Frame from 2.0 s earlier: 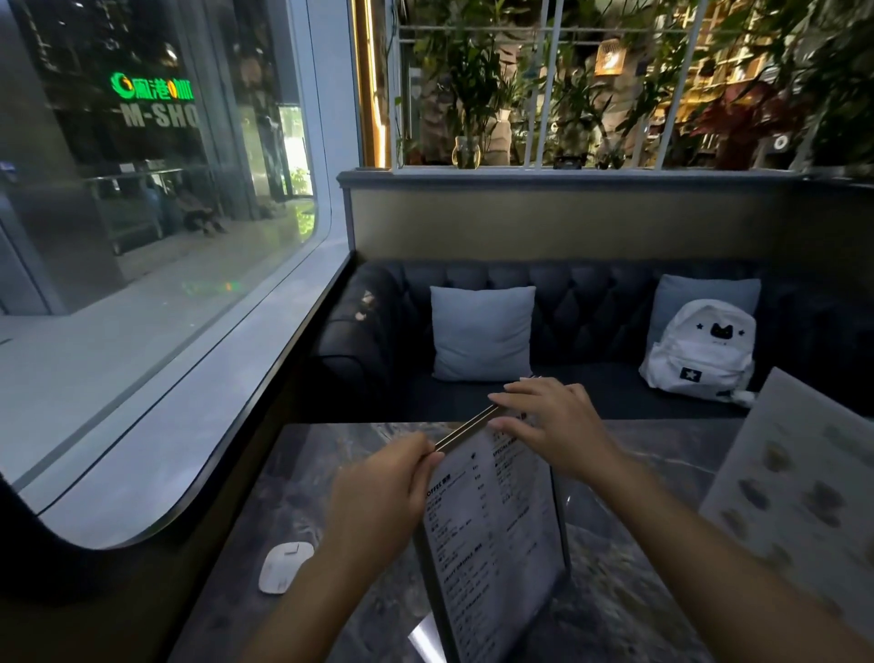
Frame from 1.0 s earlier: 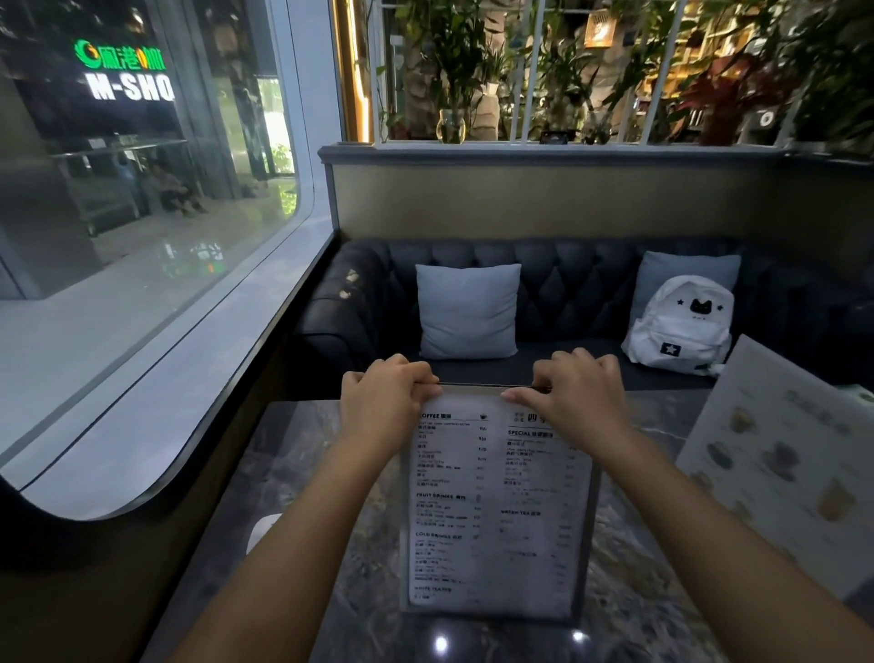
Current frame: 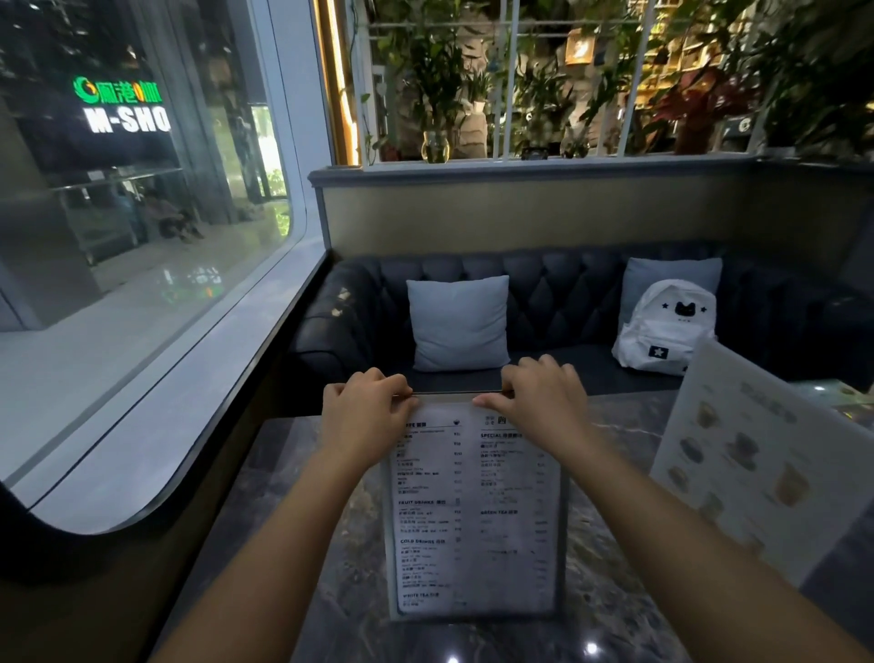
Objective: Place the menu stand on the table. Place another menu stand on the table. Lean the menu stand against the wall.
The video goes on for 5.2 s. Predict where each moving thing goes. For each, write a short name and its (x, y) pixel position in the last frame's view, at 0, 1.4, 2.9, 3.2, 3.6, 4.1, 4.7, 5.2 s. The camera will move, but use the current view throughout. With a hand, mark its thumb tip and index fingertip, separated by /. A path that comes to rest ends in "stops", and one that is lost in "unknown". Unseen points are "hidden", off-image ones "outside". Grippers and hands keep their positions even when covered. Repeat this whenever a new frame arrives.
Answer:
gray-framed text menu stand: (475, 513) (525, 487) (525, 487) (525, 487) (525, 487) (525, 487) (482, 494) (474, 493)
clear acrylic picture menu stand: (748, 458) (765, 486) (714, 498) (718, 498) (727, 496) (715, 493) stops
left hand: (414, 388)/(410, 387) (799, 378)/(792, 381) (671, 413)/(663, 410) (680, 416)/(671, 411) (683, 412)/(666, 412) (541, 380)/(522, 371) (420, 405)/(418, 392) (403, 439)/(401, 435)
right hand: (471, 392)/(507, 394) outside (833, 394)/(826, 419) (839, 390)/(822, 422) (810, 372)/(831, 367) (649, 353)/(662, 330) (532, 401)/(542, 389) (540, 418)/(548, 420)

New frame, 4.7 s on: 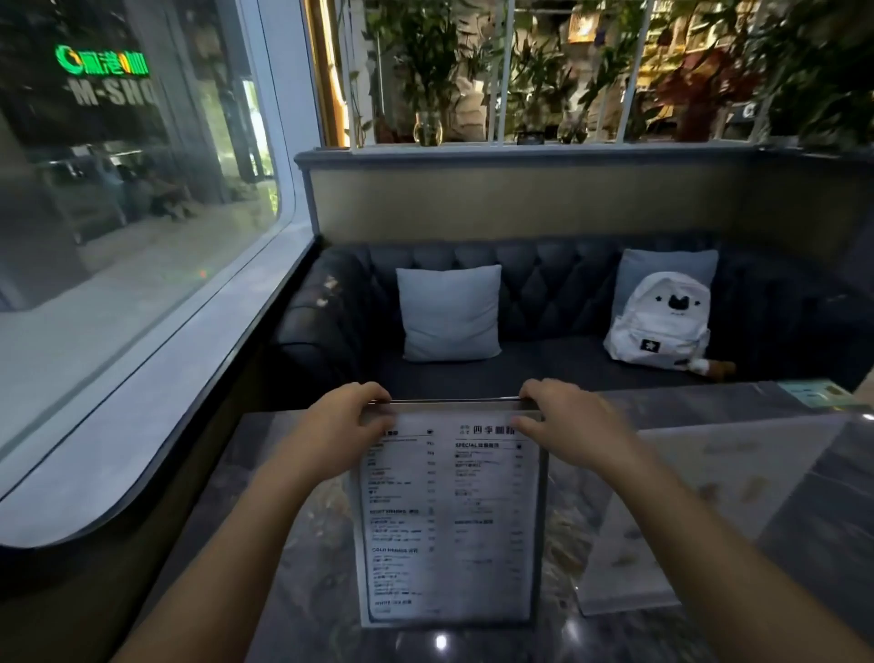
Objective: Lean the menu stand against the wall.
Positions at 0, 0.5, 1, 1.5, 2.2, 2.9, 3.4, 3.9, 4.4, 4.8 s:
gray-framed text menu stand: (448, 517) (443, 515) (447, 512) (444, 514) (252, 624) outside outside outside outside outside
left hand: (392, 414)/(391, 399) (373, 449)/(372, 443) (365, 511)/(371, 512) (351, 521)/(349, 519) outside outside outside outside outside outside
right hand: (509, 411)/(521, 397) (517, 429)/(527, 429) (536, 494)/(520, 515) (527, 495)/(521, 491) (334, 550)/(321, 557) (209, 645)/(197, 637) outside outside outside outside

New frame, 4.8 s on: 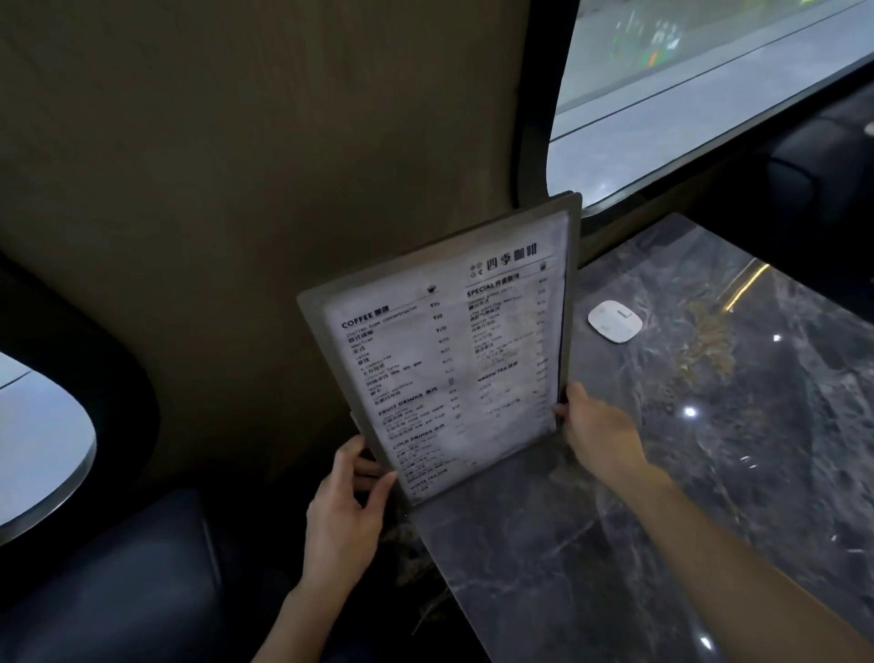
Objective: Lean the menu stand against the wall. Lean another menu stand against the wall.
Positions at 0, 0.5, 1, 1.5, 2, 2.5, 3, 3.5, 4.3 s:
gray-framed text menu stand: (457, 362) (421, 334) (424, 326) (400, 328) stops
clear acrylic picture menu stand: outside outside outside outside outside outside outside outside (753, 296)
left hand: (395, 476)/(379, 435) (360, 429)/(333, 396) (363, 425)/(336, 394) (446, 443)/(412, 399) (744, 567)/(713, 505) outside outside outside (606, 305)/(613, 316)
right hand: (563, 406)/(569, 409) (515, 363)/(526, 362) (509, 360)/(528, 365) (566, 423)/(584, 396) outside outside outside outside (779, 314)/(802, 321)

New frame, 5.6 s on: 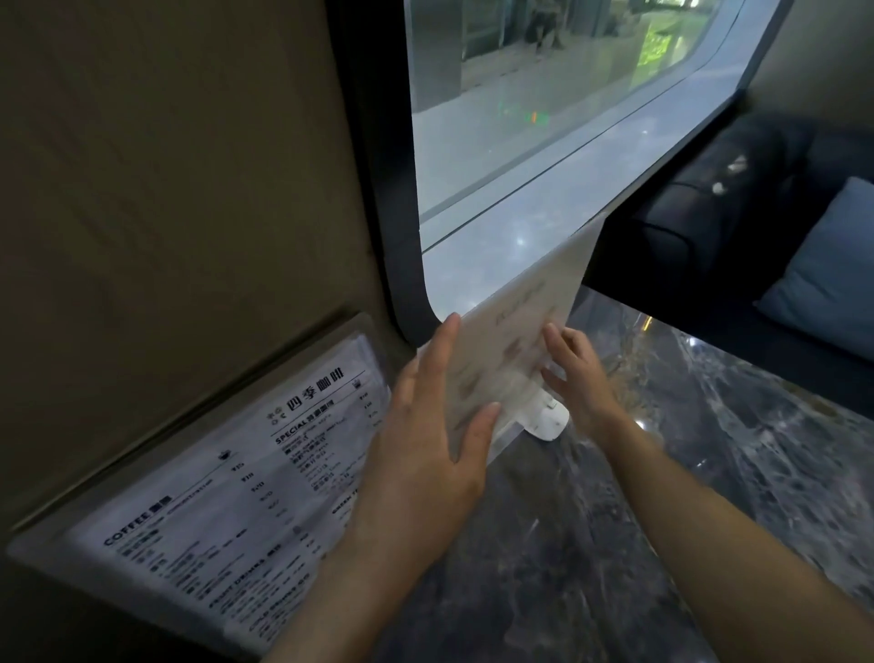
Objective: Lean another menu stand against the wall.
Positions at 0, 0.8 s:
clear acrylic picture menu stand: (508, 353) (483, 331)
left hand: (511, 402)/(467, 307) (493, 358)/(437, 274)
right hand: (548, 326)/(539, 329) (522, 304)/(515, 312)

